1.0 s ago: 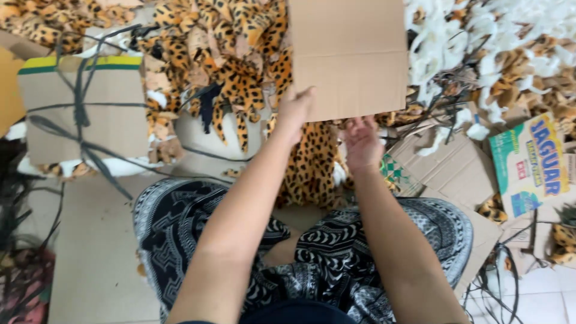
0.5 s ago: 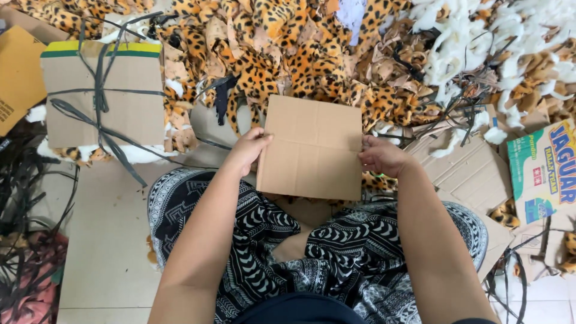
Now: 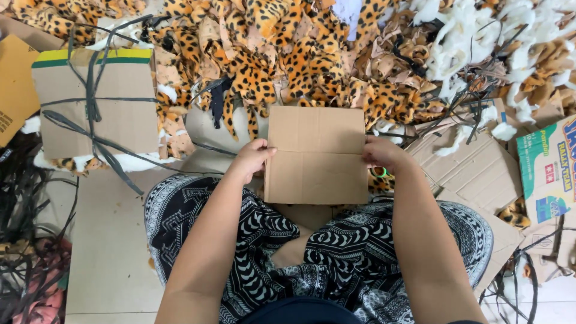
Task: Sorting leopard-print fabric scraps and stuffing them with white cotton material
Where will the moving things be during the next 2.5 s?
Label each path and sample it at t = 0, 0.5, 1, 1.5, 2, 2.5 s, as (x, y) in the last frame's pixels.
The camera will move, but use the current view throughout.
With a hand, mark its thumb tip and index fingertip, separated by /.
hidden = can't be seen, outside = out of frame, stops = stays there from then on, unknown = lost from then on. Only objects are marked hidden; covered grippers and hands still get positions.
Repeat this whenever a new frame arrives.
bunch of leopard-print fabric scraps: (326, 79) (326, 79) (326, 79) (332, 70) (332, 54) (302, 42)
left hand: (276, 149)/(268, 145) (308, 147)/(310, 130) (317, 156)/(318, 130) (331, 166)/(321, 135) (330, 169)/(321, 131) (331, 153)/(317, 125)
right hand: (362, 155)/(356, 143) (334, 132)/(335, 125) (319, 144)/(326, 121) (332, 95)/(363, 67) (346, 69)/(369, 33) (301, 46)/(307, 41)

